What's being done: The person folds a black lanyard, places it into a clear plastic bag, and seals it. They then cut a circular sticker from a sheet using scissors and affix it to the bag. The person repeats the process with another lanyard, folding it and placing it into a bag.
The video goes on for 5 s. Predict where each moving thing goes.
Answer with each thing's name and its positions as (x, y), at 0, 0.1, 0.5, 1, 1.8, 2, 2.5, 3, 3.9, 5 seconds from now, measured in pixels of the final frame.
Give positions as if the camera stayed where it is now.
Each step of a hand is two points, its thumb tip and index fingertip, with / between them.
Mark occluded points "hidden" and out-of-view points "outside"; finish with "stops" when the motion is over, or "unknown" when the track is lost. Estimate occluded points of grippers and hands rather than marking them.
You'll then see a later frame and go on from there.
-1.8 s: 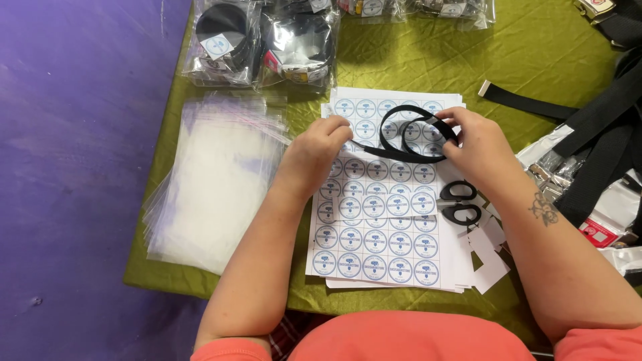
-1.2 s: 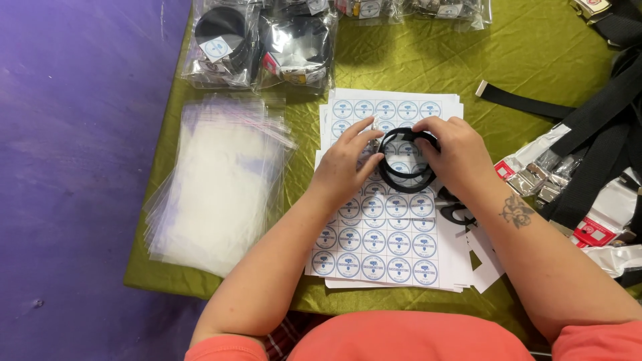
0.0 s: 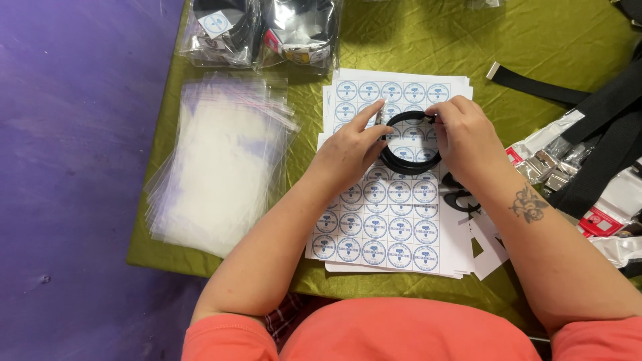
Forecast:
black belt with metal buckle: (410, 142) (409, 142) (408, 142) (405, 145) (408, 149) (409, 147) (404, 132) (408, 129) (410, 123) (415, 115)
left hand: (381, 143)/(388, 132) (382, 142)/(388, 132) (384, 144)/(390, 133) (384, 144)/(394, 112) (389, 147)/(394, 130) (391, 152)/(391, 145) (372, 130)/(378, 101) (372, 132)/(388, 112) (308, 117)/(296, 93) (381, 135)/(389, 97)
right hand: (441, 125)/(431, 113) (432, 122)/(423, 116) (407, 143)/(404, 139) (407, 143)/(402, 128) (423, 151)/(416, 158) (426, 147)/(421, 158) (412, 164)/(417, 153) (408, 160)/(419, 150) (410, 150)/(419, 137) (415, 139)/(421, 125)

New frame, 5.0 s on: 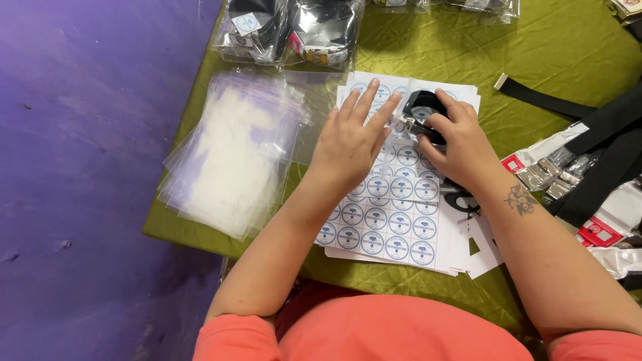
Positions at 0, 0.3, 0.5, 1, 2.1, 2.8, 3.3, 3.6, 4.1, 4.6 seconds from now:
black belt with metal buckle: (422, 115) (423, 113) (424, 112) (425, 109) (424, 104) (435, 96) (435, 99) (396, 130) (404, 137) (405, 146)
clear plastic bag: (336, 120) (344, 121) (341, 122) (335, 120) (336, 118) (352, 109) (343, 104) (340, 102) (343, 98) (354, 95)
left hand: (387, 128)/(396, 93) (394, 164)/(375, 120) (370, 156)/(358, 139) (360, 140)/(355, 139) (351, 142)/(356, 134) (388, 152)/(400, 151) (359, 139)/(356, 127) (366, 144)/(362, 120) (361, 136)/(368, 105) (361, 134)/(382, 106)
right hand: (420, 138)/(427, 125) (423, 135)/(430, 123) (424, 135)/(432, 123) (426, 130)/(434, 120) (424, 127)/(432, 119) (433, 121)/(443, 114) (434, 125)/(443, 121) (401, 151)/(406, 148) (403, 143)/(410, 139) (413, 142)/(418, 150)

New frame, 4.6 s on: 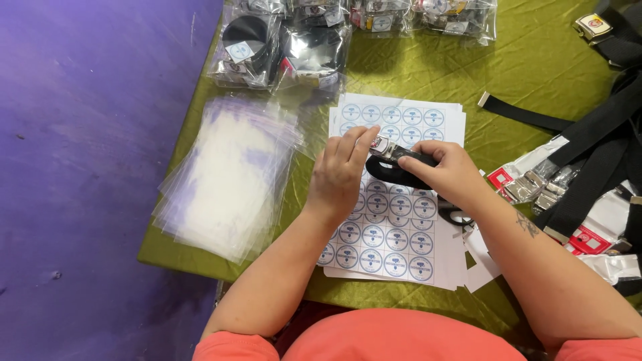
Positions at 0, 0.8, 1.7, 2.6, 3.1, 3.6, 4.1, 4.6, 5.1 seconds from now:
black belt with metal buckle: (397, 164) (400, 153) (395, 130) (369, 151) (365, 137) (364, 129) (380, 125) (374, 137) (372, 131)
clear plastic bag: (346, 118) (359, 115) (364, 112) (340, 128) (339, 123) (359, 120) (380, 122) (387, 143) (389, 141)
left hand: (354, 155)/(374, 128) (369, 159)/(397, 131) (346, 154)/(277, 121) (336, 146)/(345, 120) (346, 147)/(357, 131) (366, 157)/(359, 115) (345, 140)/(374, 123) (335, 131)/(355, 117) (363, 145)/(377, 134)
right hand: (405, 161)/(410, 168) (405, 144)/(407, 149) (402, 148)/(407, 141) (367, 189)/(369, 154) (384, 168)/(386, 144) (392, 166)/(382, 158) (391, 159)/(392, 149) (381, 168)/(381, 141) (385, 168)/(382, 155)

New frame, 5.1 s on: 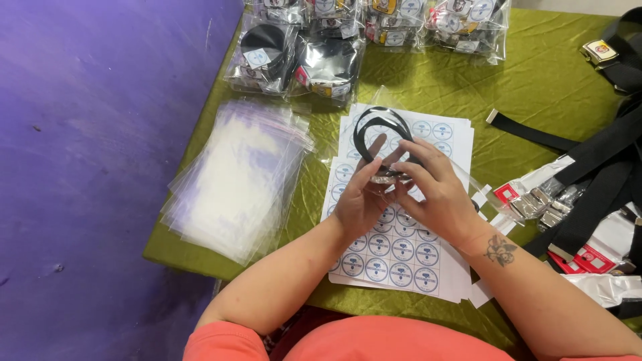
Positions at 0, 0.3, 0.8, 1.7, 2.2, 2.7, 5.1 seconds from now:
black belt with metal buckle: (383, 142) (382, 142) (394, 137) (397, 152) (398, 148) (396, 154) (394, 120)
clear plastic bag: (399, 152) (400, 153) (421, 157) (442, 169) (436, 170) (434, 175) (437, 126)
strip of round blue-logo stickers: (394, 219) (394, 219) (394, 219) (394, 219) (394, 219) (394, 219) (401, 204)
left hand: (374, 156)/(388, 145) (370, 155)/(381, 131) (387, 162)/(381, 131) (386, 167)/(378, 138) (399, 185)/(388, 139) (396, 190)/(390, 139) (386, 213)/(390, 193)
right hand: (394, 178)/(393, 166) (393, 180)/(396, 161) (398, 172)/(408, 158) (426, 174)/(412, 147) (418, 173)/(412, 157) (409, 183)/(407, 167) unknown

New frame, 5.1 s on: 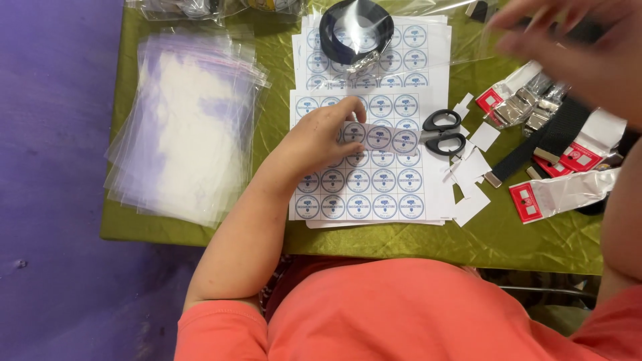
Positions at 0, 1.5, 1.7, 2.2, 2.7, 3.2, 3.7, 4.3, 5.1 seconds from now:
black-handled scissors: (433, 133) (470, 101) (458, 111) (397, 151) (397, 152) (398, 148) (399, 147) (399, 149) (396, 144)
strip of round blue-logo stickers: (369, 136) (377, 120) (358, 108) (338, 105) (348, 118) (357, 123) stops
single round blue-logo sticker: (404, 141) (429, 105) (404, 92) (381, 79) (396, 92) (404, 98) (402, 95) stops
left hand: (358, 149)/(360, 124) (403, 128)/(406, 127) (376, 107)/(386, 134) (354, 97)/(359, 100) (363, 108)/(363, 122) (373, 111)/(363, 130) (374, 107)/(364, 127) (374, 109)/(367, 127) (372, 109)/(368, 123)

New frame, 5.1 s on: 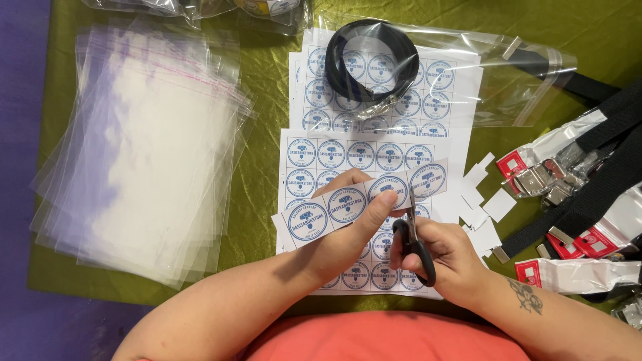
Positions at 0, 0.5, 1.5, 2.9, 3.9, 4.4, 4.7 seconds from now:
black-handled scissors: (413, 238) (413, 236) (415, 237) (395, 209) (383, 218) stops
strip of round blue-logo stickers: (365, 200) (365, 200) (367, 206) (311, 150) (385, 186) stops
single round blue-logo sticker: (428, 179) (428, 181) (436, 188) (371, 134) (503, 83) (434, 94) (401, 102)
left hand: (390, 195)/(382, 204) (391, 196)/(383, 204) (396, 203)/(384, 212) (342, 153)/(332, 157) (358, 164)/(349, 155) (347, 138)/(317, 77) (345, 133)/(319, 80)
right hand: (409, 262)/(396, 260) (407, 260)/(401, 261) (410, 262)/(401, 259) (405, 234)/(415, 206) (523, 82)/(516, 77) (440, 89)/(434, 87) (412, 92)/(406, 87)

